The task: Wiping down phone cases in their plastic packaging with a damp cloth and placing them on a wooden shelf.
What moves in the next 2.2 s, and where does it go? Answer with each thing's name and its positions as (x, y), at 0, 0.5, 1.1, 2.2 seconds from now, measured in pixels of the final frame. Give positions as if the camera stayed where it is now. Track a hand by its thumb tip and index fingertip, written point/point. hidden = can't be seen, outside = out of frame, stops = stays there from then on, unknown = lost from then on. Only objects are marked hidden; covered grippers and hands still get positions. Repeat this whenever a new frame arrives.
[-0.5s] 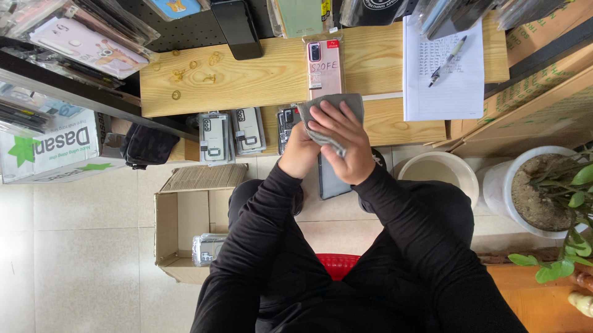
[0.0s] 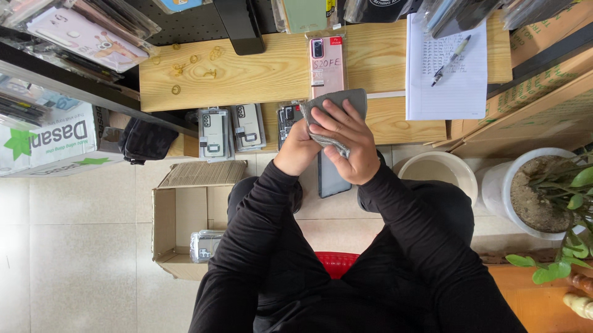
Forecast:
grey cloth: (334, 116) (351, 117) (327, 128) (357, 111)
dark-edged phone case in clear plastic packaging: (330, 163) (322, 155) (326, 158) (327, 144)
left hand: (333, 142)/(337, 120) (319, 138)/(316, 95) (328, 137)/(337, 106) (316, 145)/(322, 92)
right hand: (325, 151)/(309, 131) (358, 124)/(340, 112) (320, 157)/(305, 128) (361, 118)/(348, 115)

